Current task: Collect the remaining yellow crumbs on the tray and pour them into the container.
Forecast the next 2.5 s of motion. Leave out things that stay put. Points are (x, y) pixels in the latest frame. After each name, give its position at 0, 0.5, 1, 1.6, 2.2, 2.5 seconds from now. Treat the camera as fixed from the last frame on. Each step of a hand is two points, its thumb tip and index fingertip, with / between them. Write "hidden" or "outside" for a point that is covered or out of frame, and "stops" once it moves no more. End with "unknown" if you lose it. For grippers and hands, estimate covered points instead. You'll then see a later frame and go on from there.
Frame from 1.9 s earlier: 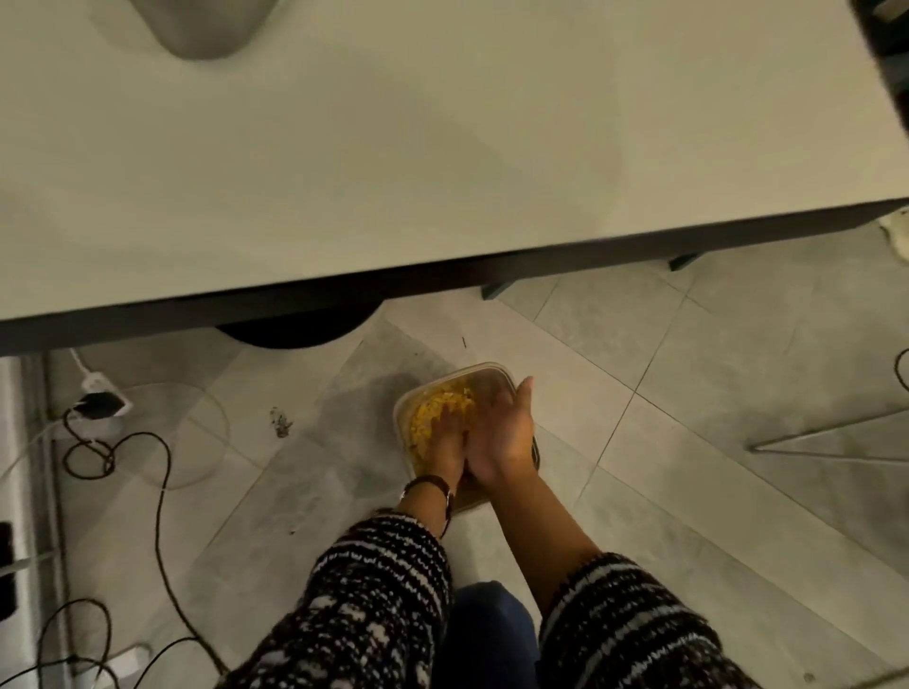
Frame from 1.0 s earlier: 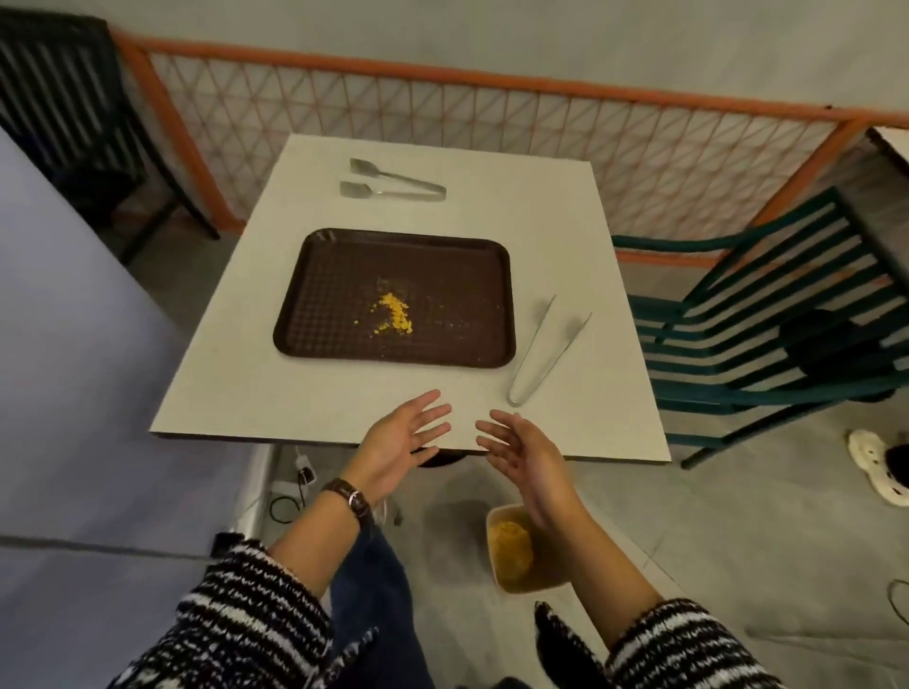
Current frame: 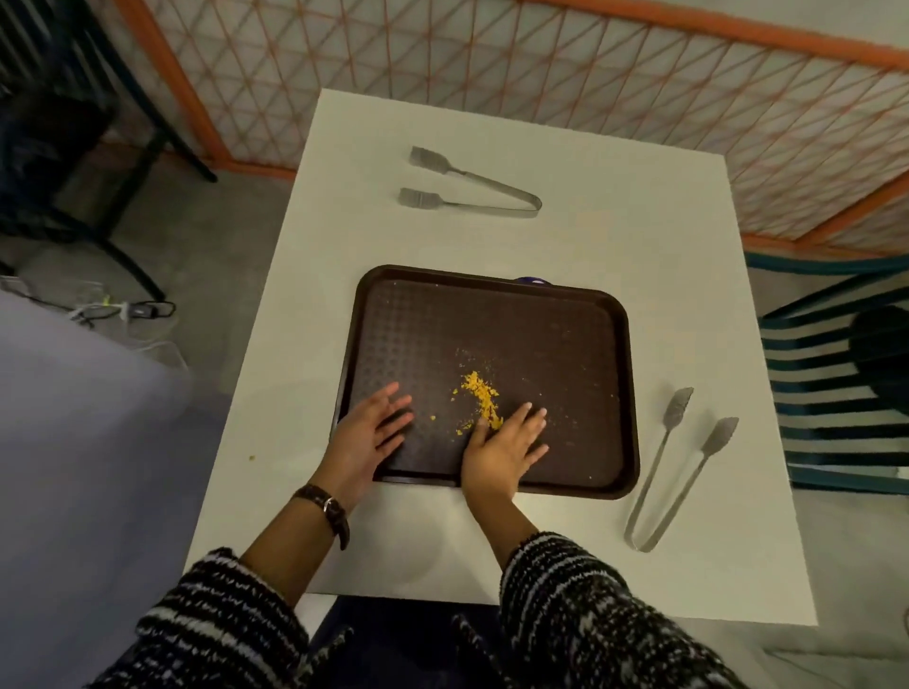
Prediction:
yellow crumbs: (480, 399) (466, 390) (454, 402) (472, 413) (473, 417) (464, 423)
left hand: (387, 394)/(400, 383) (384, 385)/(397, 375) (390, 391)/(402, 376) (474, 422)/(478, 376) (446, 429)/(477, 415) (441, 418)/(448, 402)
right hand: (486, 419)/(532, 406) (474, 380)/(494, 350) (454, 406)/(444, 374) (526, 431)/(527, 405) (553, 464)/(550, 437) (577, 475)/(571, 457)

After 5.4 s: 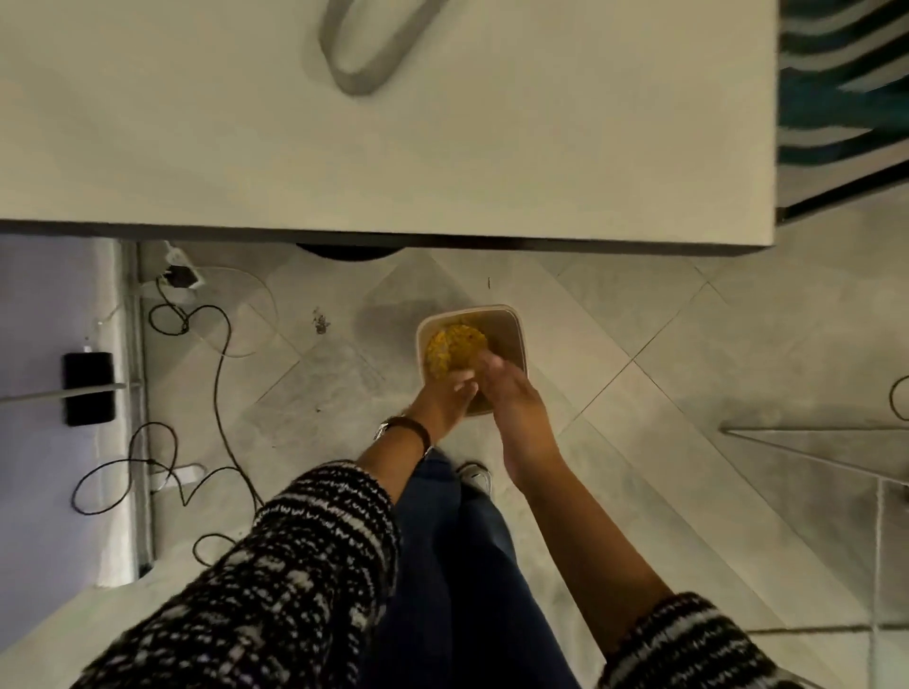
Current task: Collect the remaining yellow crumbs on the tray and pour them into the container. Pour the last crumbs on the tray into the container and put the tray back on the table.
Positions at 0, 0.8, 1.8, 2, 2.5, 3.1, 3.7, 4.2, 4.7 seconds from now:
brown plastic tray: outside outside outside outside (149, 211) outside (525, 491) (513, 443) (511, 437)
yellow crumbs: outside outside outside outside hidden (832, 603) (490, 442) (469, 419) hidden
right hand: (483, 369)/(476, 377) outside outside outside (792, 266)/(753, 226) outside (628, 600)/(635, 573) (603, 483)/(611, 461) (581, 468)/(583, 435)

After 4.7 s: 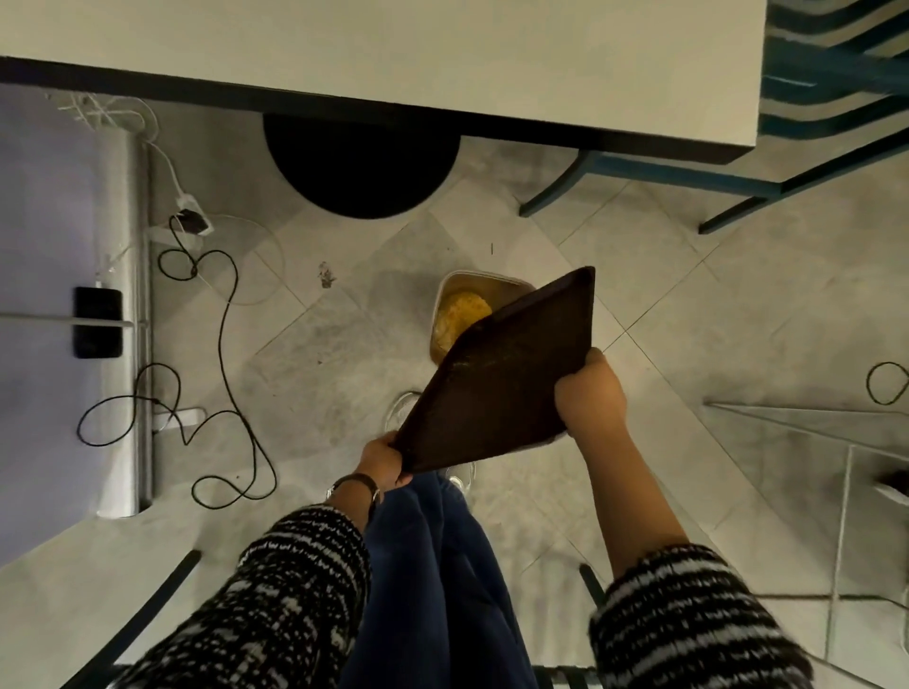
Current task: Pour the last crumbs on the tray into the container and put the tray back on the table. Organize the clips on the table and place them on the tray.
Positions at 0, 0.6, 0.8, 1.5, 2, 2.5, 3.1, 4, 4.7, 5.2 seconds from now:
brown plastic tray: (508, 372) (528, 384) (569, 433) hidden outside outside outside outside outside outside
left hand: (398, 451)/(408, 434) (397, 458)/(414, 438) (376, 487)/(401, 454) unknown
right hand: (575, 386)/(578, 361) (633, 396)/(617, 369) (714, 468)/(683, 448) unknown

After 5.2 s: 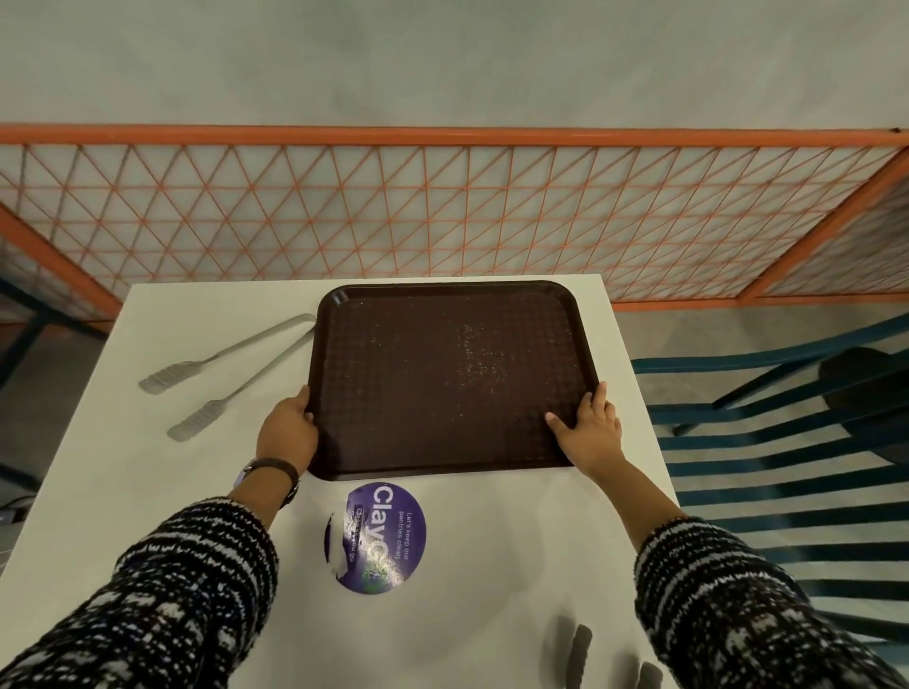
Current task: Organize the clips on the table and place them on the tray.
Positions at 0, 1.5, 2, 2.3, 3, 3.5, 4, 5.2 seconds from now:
metal tongs: (611, 671) (528, 653) (505, 576) (500, 557) (499, 366) (510, 368) (511, 373) (509, 387)
metal tongs: (233, 369) (233, 369) (235, 356) (176, 421) (176, 587) (188, 584) (202, 561) (396, 378)
left hand: (302, 414)/(305, 387) (322, 517)/(338, 485) (250, 376)/(234, 342) (192, 439)/(188, 411) (237, 624)/(208, 574) (245, 632)/(178, 599) (255, 615)/(176, 579) (424, 407)/(378, 372)
right hand: (546, 411)/(586, 389) outside/(545, 661) (471, 647)/(514, 565) (466, 622)/(510, 548) (484, 405)/(514, 363) (488, 403)/(527, 370) (485, 402)/(532, 365) (522, 514)/(549, 467)

